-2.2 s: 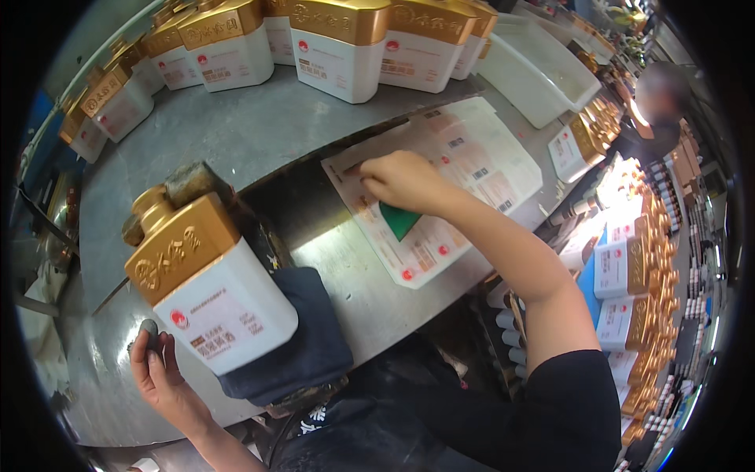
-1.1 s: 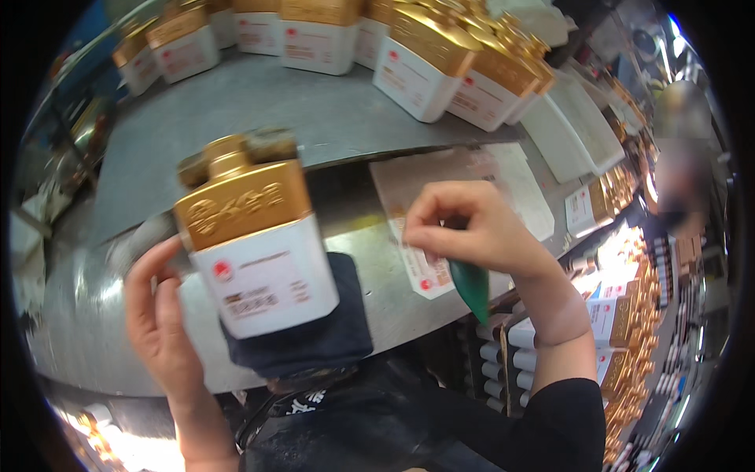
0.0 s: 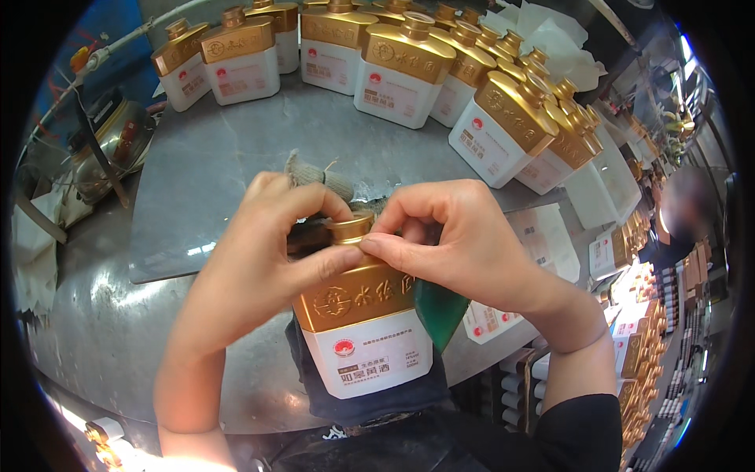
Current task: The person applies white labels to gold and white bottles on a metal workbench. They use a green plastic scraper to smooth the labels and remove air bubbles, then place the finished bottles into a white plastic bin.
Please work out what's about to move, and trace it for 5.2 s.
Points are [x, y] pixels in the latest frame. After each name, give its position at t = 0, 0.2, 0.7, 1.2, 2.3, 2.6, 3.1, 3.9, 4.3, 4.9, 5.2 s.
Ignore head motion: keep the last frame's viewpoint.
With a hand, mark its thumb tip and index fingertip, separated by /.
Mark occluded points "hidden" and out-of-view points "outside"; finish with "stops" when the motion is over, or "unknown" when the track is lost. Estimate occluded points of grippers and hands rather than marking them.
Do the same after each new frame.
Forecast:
gold and white bottle: [360, 313] [360, 312] [357, 312] [358, 313] [360, 315] [360, 315] [370, 309] [370, 309] [370, 309] [242, 252] [149, 118]
green plastic scraper: [441, 309] [443, 304] [449, 296] [461, 267] [459, 256] [457, 261] [509, 304] [522, 322] [531, 319] [535, 279] [524, 270]
left hand: [355, 262]/[331, 226] [344, 255]/[330, 222] [340, 260]/[327, 228] [332, 262]/[325, 228] [336, 265]/[329, 230] [335, 254]/[331, 224] [309, 277]/[316, 244] [356, 277]/[361, 243] [292, 265]/[297, 243] [148, 176]/[158, 180] [130, 63]/[128, 68]
right hand: [378, 245]/[384, 243] [375, 245]/[390, 245] [380, 243]/[394, 239] [380, 245]/[374, 217] [376, 249]/[374, 218] [372, 243]/[371, 215] [468, 239]/[458, 237] [486, 274]/[479, 273] [500, 272]/[494, 274] [543, 250]/[529, 248] [528, 247]/[517, 243]

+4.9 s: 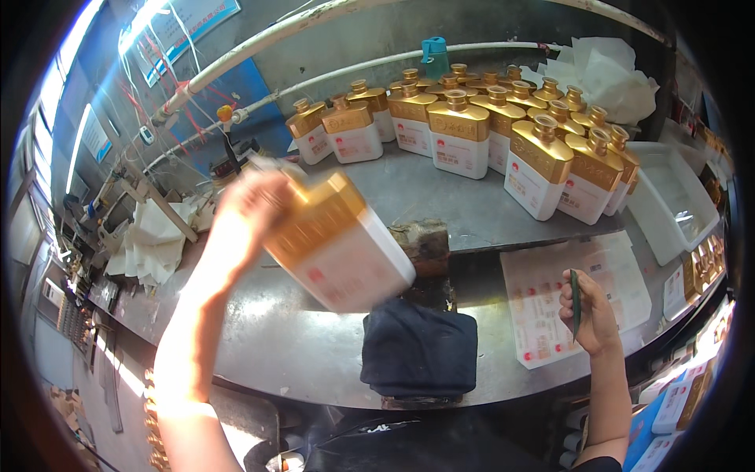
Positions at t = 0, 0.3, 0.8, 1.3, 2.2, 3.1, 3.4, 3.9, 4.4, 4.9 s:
gold and white bottle: [334, 240] [284, 167] [301, 154] [296, 158] stops
gold and white bottle: hidden hidden hidden hidden [220, 470] [360, 317] [354, 312] [365, 317] [406, 302] [405, 295]
green plastic scraper: [576, 303] [571, 299] [574, 279] [568, 290] [555, 311] [603, 340] [632, 309] [638, 291] [529, 373] [447, 424]
clear label with barcode: hidden hidden hidden hidden hidden [596, 290] [619, 279] [592, 298] [505, 343] [414, 367]
left hand: [293, 186]/[294, 195] [269, 130]/[267, 132] [288, 157]/[281, 154] [219, 469]/outside outside [335, 281]/[355, 281] [341, 274]/[336, 268] [338, 330]/[342, 310] [356, 314]/[355, 286] [383, 348]/[424, 319]
right hand: [581, 274]/[569, 274] [574, 276]/[566, 274] [573, 258]/[559, 255] [529, 251]/[518, 250] [552, 291]/[539, 267] [615, 307]/[608, 294] [631, 282]/[634, 272] [645, 260]/[648, 258] [501, 323]/[510, 324] [434, 371]/[431, 342]

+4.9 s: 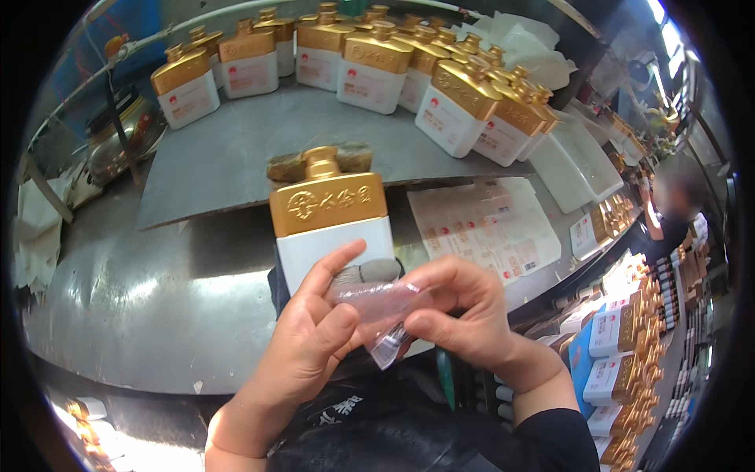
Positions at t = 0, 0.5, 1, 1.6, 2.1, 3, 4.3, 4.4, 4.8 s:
green plastic scraper: [446, 375] [456, 358] [474, 349] [473, 332] [471, 347] [416, 301] [419, 318] [418, 318] [417, 298]
clear label with barcode: [380, 316] [389, 333] [401, 313] [408, 305] [374, 298] [338, 262] stops
left hand: [348, 297]/[367, 257] [366, 303]/[365, 308] [384, 319]/[375, 293] [348, 313]/[354, 291] [291, 334]/[294, 307] [309, 253]/[253, 200] [335, 290]/[261, 213] [334, 291]/[262, 213] [317, 249]/[260, 190]
right hand: [408, 316]/[393, 281] [399, 338]/[408, 284] [424, 285]/[414, 311] [425, 284]/[430, 282] [420, 274]/[427, 270] [373, 248]/[393, 189] [371, 285]/[392, 191] [372, 285]/[391, 191] [371, 255]/[386, 178]

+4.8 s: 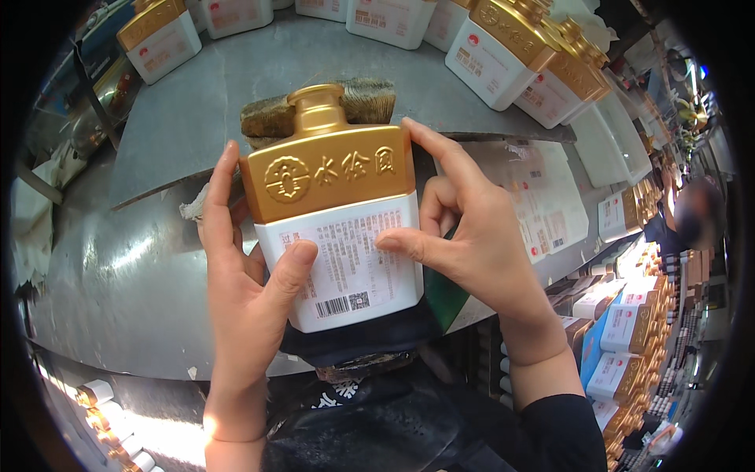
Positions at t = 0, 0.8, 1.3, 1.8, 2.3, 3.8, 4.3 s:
green plastic scraper: [445, 300] [444, 299] [446, 300] [516, 176] [313, 307] [337, 351] [414, 146]
left hand: [310, 240]/[232, 152] [334, 272]/[234, 164] [344, 300]/[238, 184] [345, 304]/[250, 190] [252, 310]/[227, 233] [212, 294]/[219, 247] [334, 298]/[291, 228]
right hand: [387, 238]/[411, 130] [387, 239]/[414, 133] [388, 240]/[410, 130] [503, 116]/[473, 104] [348, 327]/[335, 336] [373, 366]/[356, 360] [312, 108]/[344, 103]

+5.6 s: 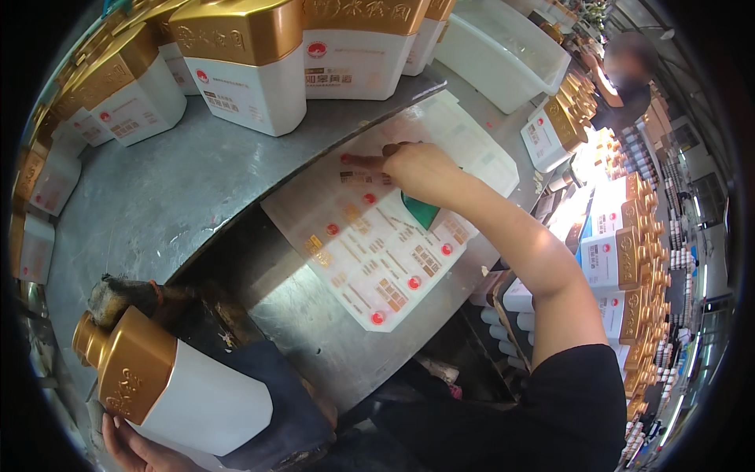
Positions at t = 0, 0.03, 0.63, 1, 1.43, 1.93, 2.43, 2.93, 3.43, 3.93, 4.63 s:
gold and white bottle: [181, 383] [181, 383] [182, 382] [178, 384] [178, 380] [176, 381] [173, 362] [165, 388] [160, 397] [163, 385] [162, 388]
green plastic scraper: [421, 210] [422, 209] [406, 156] [422, 207] [406, 185] [393, 171] [405, 217] outside [294, 443] [292, 440] [315, 359]
clear label with red logo: [368, 171] [368, 170] [356, 161] [339, 175] [337, 171] [334, 170] [353, 157] [188, 470] [194, 431] [194, 414] [190, 414]
left hand: [123, 434]/[107, 410] [123, 433]/[108, 410] [139, 447]/[124, 428] [141, 440]/[129, 429] [141, 448]/[128, 434] [146, 461]/[129, 435] [247, 421]/[129, 401] [247, 444]/[126, 403] [170, 421]/[95, 380] [195, 422]/[154, 393] [167, 441]/[132, 403]
right hand: [398, 177]/[390, 176] [396, 176]/[389, 175] [367, 126]/[358, 108] [383, 185]/[365, 179] [374, 151]/[355, 143] [354, 155]/[355, 135] [372, 168]/[376, 159] [178, 445]/[192, 436] [208, 398]/[184, 310] [222, 398]/[178, 310] [234, 291]/[222, 290]

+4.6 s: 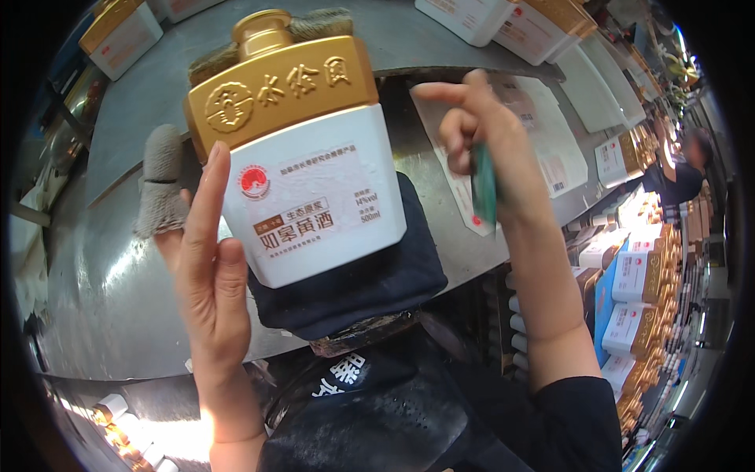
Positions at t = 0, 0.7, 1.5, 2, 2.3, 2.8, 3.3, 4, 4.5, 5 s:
green plastic scraper: [484, 183] [414, 269] [413, 266] [411, 263] [413, 264] [412, 263] [415, 265] [416, 265] [417, 264] [441, 242]
left hand: [234, 235]/[220, 163] [279, 228]/[329, 182] [283, 232]/[335, 196] [281, 230]/[335, 195] [286, 234]/[341, 197] [291, 232]/[347, 198] [284, 238]/[342, 202] [308, 227]/[341, 185] [311, 229]/[347, 186] [285, 218]/[244, 131]
right hand: [460, 93]/[424, 100] [418, 253]/[430, 229] [414, 247]/[429, 226] [411, 247]/[429, 224] [411, 254]/[431, 228] [413, 244]/[432, 226] [412, 255]/[431, 229] [413, 254]/[430, 230] [414, 253]/[430, 229] [443, 215]/[450, 196]

